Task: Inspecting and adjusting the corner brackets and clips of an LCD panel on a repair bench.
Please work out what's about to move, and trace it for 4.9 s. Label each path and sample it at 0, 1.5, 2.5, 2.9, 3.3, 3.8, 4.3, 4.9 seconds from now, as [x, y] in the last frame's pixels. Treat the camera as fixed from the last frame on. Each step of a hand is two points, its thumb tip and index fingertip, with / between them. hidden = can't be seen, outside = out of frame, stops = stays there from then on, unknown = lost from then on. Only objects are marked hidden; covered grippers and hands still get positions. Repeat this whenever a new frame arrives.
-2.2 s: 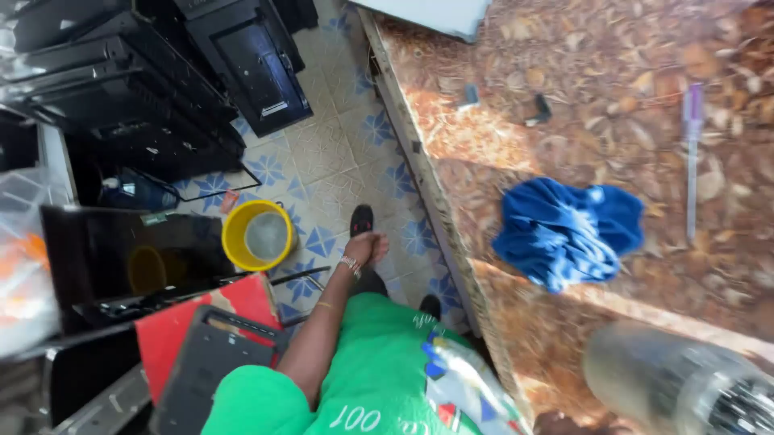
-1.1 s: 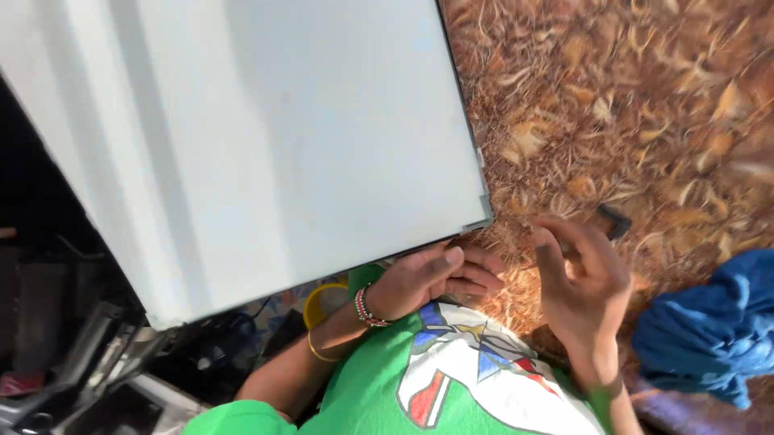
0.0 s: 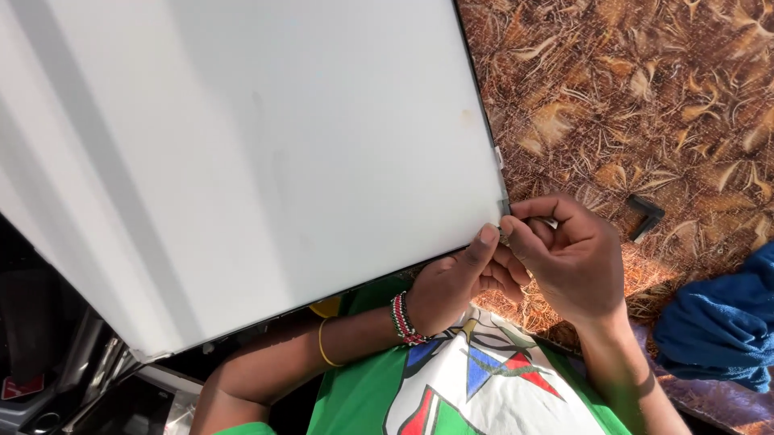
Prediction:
large white LCD panel: [248, 139] [264, 166] [266, 168] [266, 165] [264, 163] [266, 174] [271, 185] [270, 183]
small thin metal clip: hidden [504, 196] [504, 198] [500, 195] [504, 219] [508, 250] [482, 244] [480, 242]
left hand: [489, 231]/[529, 267] [493, 219]/[523, 249] [490, 217]/[519, 248] [490, 215]/[518, 248] [491, 217]/[528, 248] [455, 244]/[472, 292] [468, 253]/[472, 294] [470, 250]/[471, 293]
right hand: [515, 225]/[518, 217] [557, 203]/[509, 197] [548, 199]/[512, 199] [552, 198]/[506, 195] [583, 195]/[564, 198] [512, 263]/[524, 252] [488, 259]/[501, 251] [487, 254]/[496, 252]

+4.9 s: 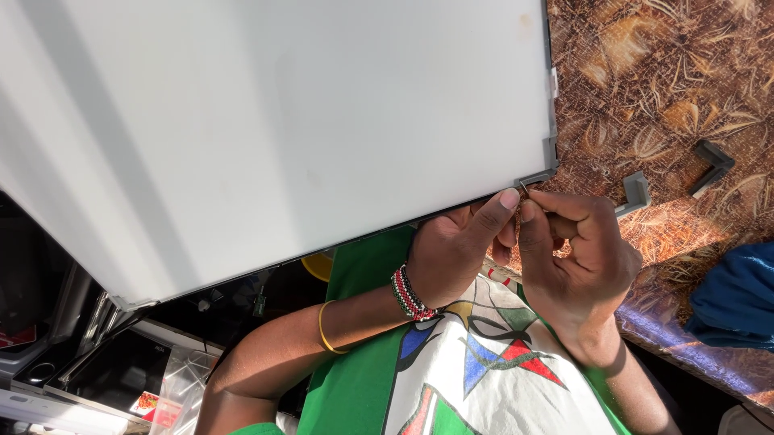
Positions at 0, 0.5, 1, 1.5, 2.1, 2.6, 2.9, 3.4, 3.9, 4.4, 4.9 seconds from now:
large white LCD panel: [276, 109] [274, 102] [265, 97] [209, 65] [195, 65] [202, 73] [205, 83] [202, 89] [184, 71] [197, 65] [196, 60]
small thin metal clip: [524, 188] [522, 187] [574, 201] hidden hidden hidden hidden hidden hidden hidden hidden
left hand: [513, 196]/[508, 247] [511, 195]/[497, 248] [511, 194]/[500, 247] [537, 288]/[549, 262] [497, 203]/[531, 150] [504, 190]/[557, 158] [532, 190]/[559, 150] [506, 185]/[532, 152] [503, 195]/[535, 170] [499, 195]/[529, 164] [511, 198]/[537, 160]
right hand: [530, 203]/[542, 200] [526, 204]/[539, 198] [579, 211]/[589, 209] [576, 196]/[584, 168] [553, 208]/[572, 167] [554, 201]/[568, 170] [540, 208]/[553, 197] [533, 205]/[544, 192] [544, 206]/[552, 188] [557, 173]/[534, 150] [547, 179]/[531, 156]

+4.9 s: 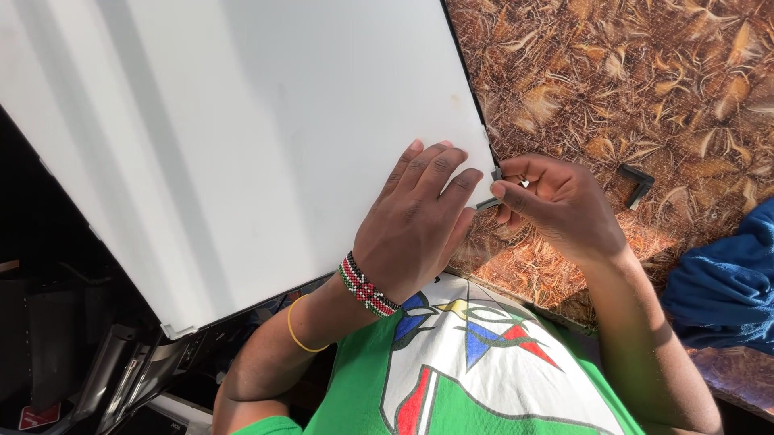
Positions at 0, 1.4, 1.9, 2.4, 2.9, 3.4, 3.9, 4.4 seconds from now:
large white LCD panel: [254, 126] [254, 118] [364, 31] [368, 19] [368, 19] [245, 149] stops
left hand: [467, 205]/[478, 174] [462, 165]/[488, 124] [498, 170]/[513, 131] unknown
right hand: [497, 192]/[486, 180] [495, 183]/[489, 181] [540, 165]/[527, 163] [553, 162]/[536, 130] [542, 157]/[537, 132] [501, 159]/[490, 153] [495, 153]/[497, 155] [499, 145]/[490, 150]

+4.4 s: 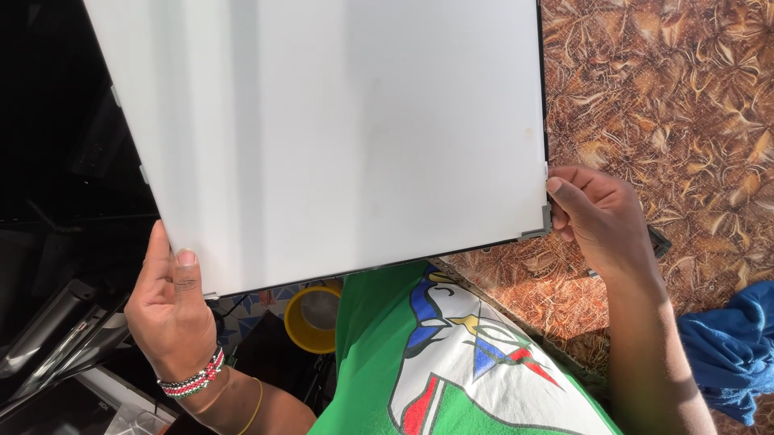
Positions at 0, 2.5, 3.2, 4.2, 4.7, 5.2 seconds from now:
large white LCD panel: [329, 127] [243, 192] [217, 179] [222, 177] [217, 173] [206, 177]
grey corner bracket: [209, 296] [178, 299] [170, 302] [176, 300] [173, 297] [154, 302]
left hand: [184, 251]/[156, 228] [184, 309]/[223, 304] [159, 314]/[207, 319] [167, 313]/[217, 316] [172, 300]/[196, 328] [169, 297]/[158, 329]

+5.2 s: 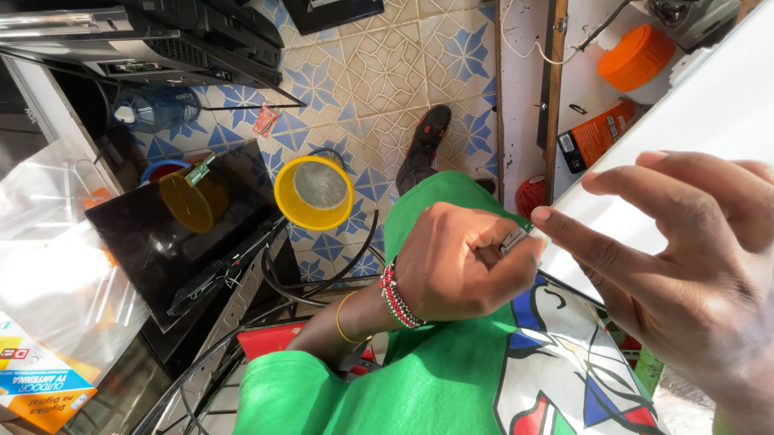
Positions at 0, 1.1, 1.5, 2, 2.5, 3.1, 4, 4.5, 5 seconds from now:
large white LCD panel: [714, 133] outside [715, 147] outside outside outside outside outside outside
grey corner bracket: [513, 239] [544, 270] [540, 263] [521, 259] [545, 268] [587, 285] outside stops
left hand: [537, 249]/[467, 262] [563, 244]/[502, 244] [505, 226]/[480, 219] [469, 204]/[448, 213] [480, 213]/[443, 247] [527, 236]/[496, 217] outside outside outside
right hand: [565, 227]/[538, 216] [629, 279]/[677, 228] outside outside outside outside outside outside outside

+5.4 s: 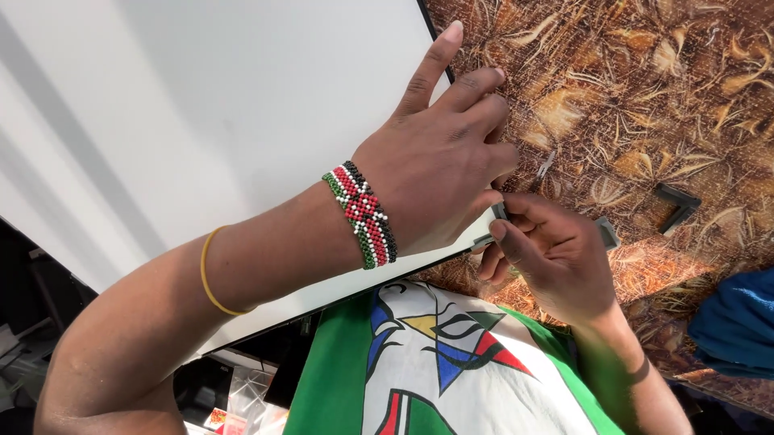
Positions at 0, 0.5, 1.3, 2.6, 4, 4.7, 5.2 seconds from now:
large white LCD panel: [230, 133] [231, 133] [230, 141] [222, 154] [226, 159] [226, 159] [254, 163]
small thin metal clip: [547, 164] [547, 164] [547, 164] [547, 164] [551, 162] [561, 188] [512, 203]
left hand: [497, 200]/[491, 175] [500, 214]/[486, 173] [490, 205]/[483, 178] [479, 212]/[473, 196] [463, 393]/[478, 338] [478, 337]/[498, 303] [466, 242]/[519, 264]
right hand: [494, 231]/[477, 206] [486, 234]/[474, 211] [484, 233]/[475, 226] [486, 234]/[474, 229] [545, 172]/[572, 161] [560, 200]/[559, 208] [526, 209]/[524, 202]

